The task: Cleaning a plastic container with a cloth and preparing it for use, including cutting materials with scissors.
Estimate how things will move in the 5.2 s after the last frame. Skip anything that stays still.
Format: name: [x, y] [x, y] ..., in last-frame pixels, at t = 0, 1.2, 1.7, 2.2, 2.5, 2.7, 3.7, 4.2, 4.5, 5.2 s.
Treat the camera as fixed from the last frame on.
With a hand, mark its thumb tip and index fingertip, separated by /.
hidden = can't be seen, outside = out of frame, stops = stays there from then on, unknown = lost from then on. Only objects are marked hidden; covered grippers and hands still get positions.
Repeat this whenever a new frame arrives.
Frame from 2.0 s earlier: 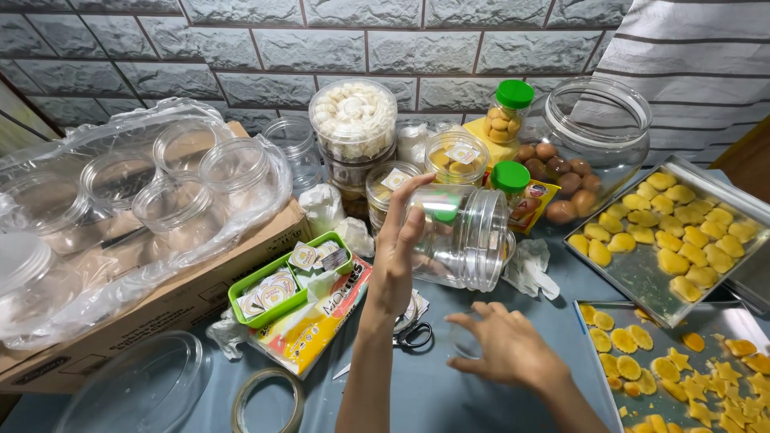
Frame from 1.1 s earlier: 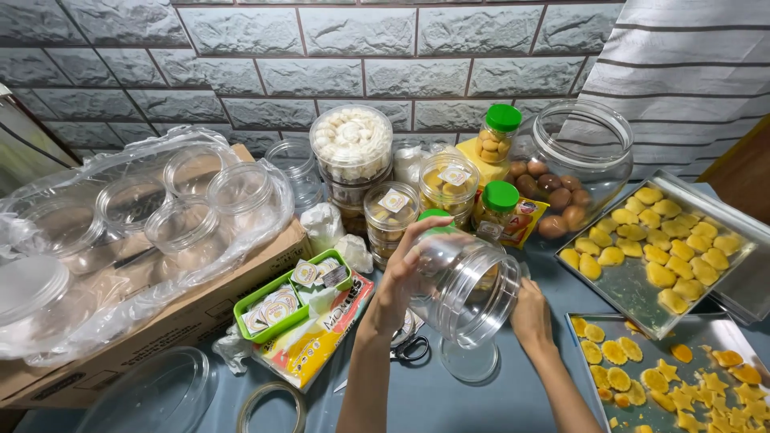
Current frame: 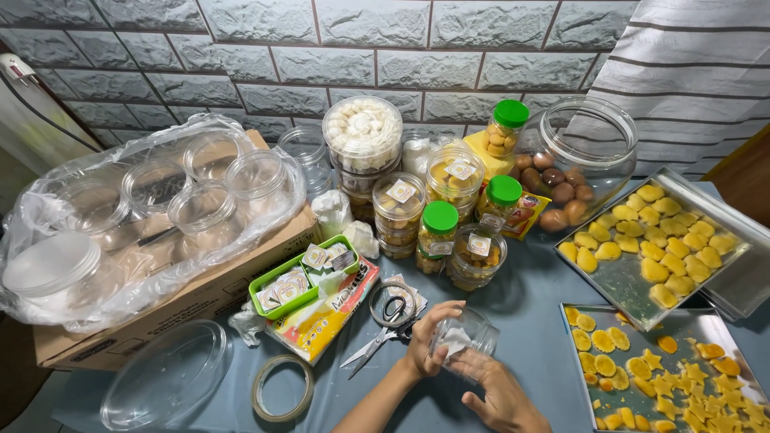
clear plastic jar: [464, 344] [466, 340] [461, 347] [463, 350] [463, 342] [458, 340] [467, 355] [450, 333] [466, 352] [450, 338]
white wiping tissue: [455, 342] [456, 329] [462, 352] [485, 342] [450, 357] [461, 358] [442, 364] [514, 360] [449, 344] [500, 369]
left hand: [446, 346]/[459, 314] [452, 366]/[455, 325] [443, 366]/[448, 326] [450, 367]/[453, 328] [443, 366]/[452, 326] [442, 352]/[448, 316] [450, 369]/[462, 330] [429, 346]/[435, 307] [449, 367]/[461, 327] [430, 350]/[440, 310]
right hand: [463, 395]/[438, 365] [479, 379]/[459, 336] [550, 364]/[471, 362] [501, 352]/[496, 334] [504, 368]/[454, 367] [473, 379]/[481, 388] [457, 379]/[447, 372] [527, 376]/[524, 353] [460, 361]/[455, 342] [535, 387]/[512, 375]

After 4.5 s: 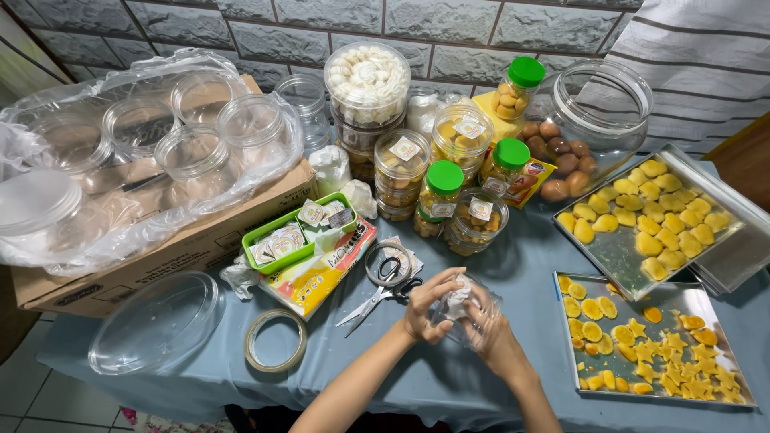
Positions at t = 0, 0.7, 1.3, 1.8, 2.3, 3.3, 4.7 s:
clear plastic jar: [467, 312] [452, 297] [474, 313] [473, 321] [476, 316] [472, 310] [463, 290]
white wiping tissue: [457, 300] [504, 328] [455, 301] [453, 321] [476, 301] [462, 298] [480, 296]
left hand: [450, 325]/[462, 287] [432, 308]/[443, 270] [448, 315]/[469, 273] [464, 342]/[470, 286] [468, 349]/[464, 294] [467, 332]/[464, 276] [474, 322]/[451, 283]
right hand: [457, 321]/[453, 303] [527, 349]/[506, 337] [456, 321]/[459, 303] [448, 330]/[447, 326] [492, 311]/[482, 295] [480, 312]/[469, 296] [484, 315]/[482, 292]

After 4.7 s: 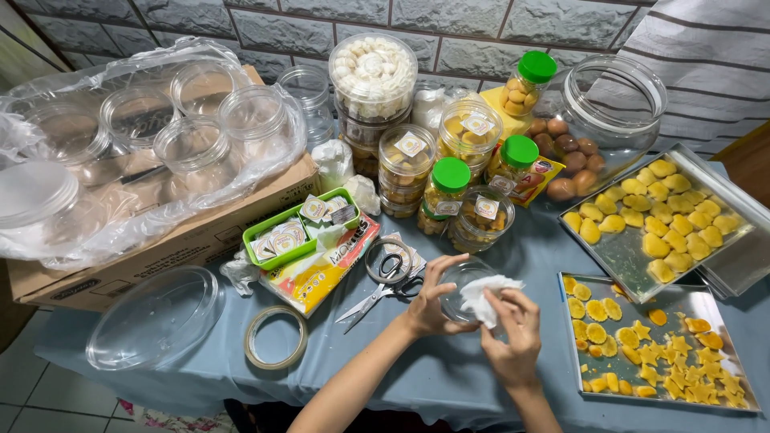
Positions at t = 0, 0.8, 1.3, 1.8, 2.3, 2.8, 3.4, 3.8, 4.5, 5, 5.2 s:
clear plastic jar: [469, 292] [476, 309] [467, 285] [482, 312] [474, 313] [490, 328] [469, 287] [473, 305] [466, 285] [480, 297] [484, 310]
white wiping tissue: [486, 297] [487, 294] [516, 299] [476, 289] [462, 292] [472, 342] [537, 303] [483, 302] [510, 340] [540, 321] [531, 318]
left hand: [480, 325]/[458, 285] [484, 346]/[471, 309] [431, 285]/[438, 238] [468, 330]/[482, 268] [460, 316]/[471, 275] [469, 364]/[477, 289] [439, 278]/[460, 241] [460, 307]/[466, 268] [447, 294]/[448, 252] [463, 312]/[475, 258] [471, 322]/[484, 268]
right hand: [490, 316]/[488, 293] [486, 316]/[485, 298] [513, 318]/[516, 317] [499, 309]/[493, 297] [470, 315]/[468, 291] [481, 346]/[474, 337] [543, 317]/[549, 300] [497, 311]/[489, 296] [521, 343]/[517, 325] [566, 342]/[544, 322] [533, 338]/[542, 319]

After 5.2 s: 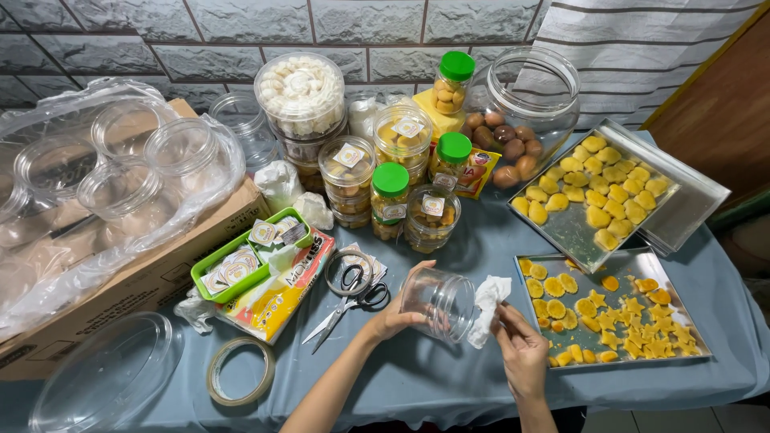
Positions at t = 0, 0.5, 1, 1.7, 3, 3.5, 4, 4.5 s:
clear plastic jar: [439, 306] [437, 332] [434, 311] [447, 327] [456, 311] [465, 330] [455, 320] [453, 304]
white wiping tissue: [488, 306] [460, 300] [466, 297] [468, 297] [472, 319] [496, 307] [485, 297] [478, 327]
left hand: [427, 320]/[434, 265] [421, 317]/[446, 299] [417, 324]/[432, 273] [429, 337]/[448, 278] [450, 317]/[450, 332] [430, 333]/[442, 269] [442, 347]/[451, 294] [434, 309]/[453, 327]
right hand: [492, 325]/[498, 305] [472, 320]/[462, 313] [474, 305]/[476, 295] [476, 318]/[473, 308] [475, 316]/[470, 310] [495, 316]/[506, 310] [496, 306]/[495, 294] [483, 315]/[472, 320]

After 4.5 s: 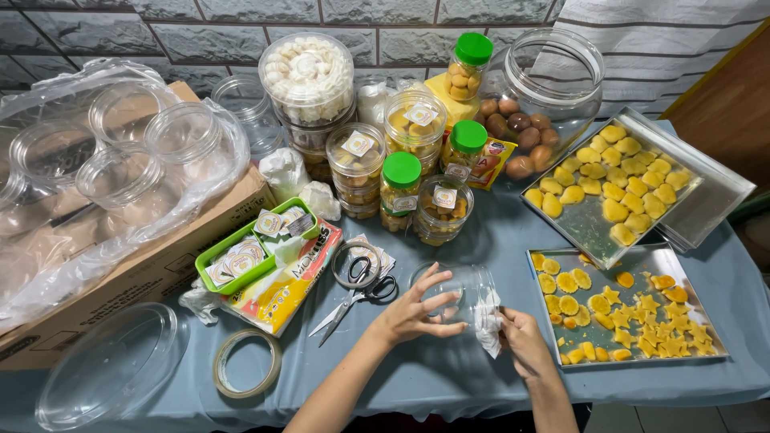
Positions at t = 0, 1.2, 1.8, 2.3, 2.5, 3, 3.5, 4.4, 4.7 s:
clear plastic jar: [463, 301] [450, 312] [446, 309] [442, 306] [445, 313] [442, 309] [445, 309] [468, 317] [512, 323]
white wiping tissue: [487, 324] [436, 298] [444, 292] [444, 292] [441, 295] [434, 289] [431, 325] [474, 316] [485, 328]
left hand: [445, 306]/[465, 327] [427, 305]/[453, 267] [423, 309]/[444, 271] [417, 314]/[437, 269] [427, 328]/[437, 277] [424, 321]/[436, 274] [431, 339]/[435, 282] [445, 354]/[462, 294] [457, 332]/[459, 284]
right hand: [493, 311]/[482, 316] [446, 323]/[446, 304] [454, 326]/[440, 306] [451, 320]/[437, 302] [458, 307]/[445, 298] [450, 310]/[436, 292] [500, 309]/[439, 327] [479, 333]/[487, 306] [487, 351]/[490, 330]

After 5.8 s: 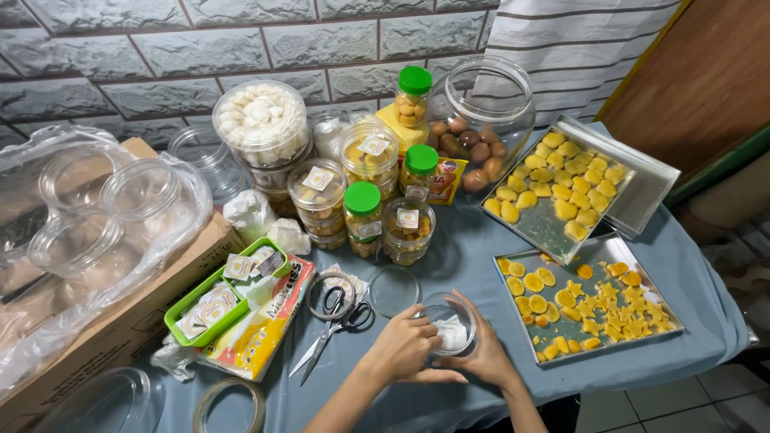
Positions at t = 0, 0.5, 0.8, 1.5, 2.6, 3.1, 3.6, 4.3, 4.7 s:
clear plastic jar: [446, 326] [446, 322] [443, 322] [443, 320] [434, 315] [427, 302] [427, 311] stops
white wiping tissue: [450, 332] [456, 324] [454, 317] [458, 325] [435, 320] [427, 289] [442, 317] stops
left hand: [462, 382]/[430, 349] [460, 393]/[439, 339] [459, 390]/[438, 339] [467, 387]/[429, 350] [469, 380]/[422, 340] [466, 363]/[430, 304] [439, 367]/[425, 338] [433, 367]/[422, 330] [458, 368]/[431, 336]
right hand: [434, 361]/[454, 292] [436, 358]/[450, 291] [434, 359]/[450, 292] [440, 353]/[447, 293] [443, 346]/[441, 287] [434, 329]/[436, 274] [425, 351]/[423, 286] stops

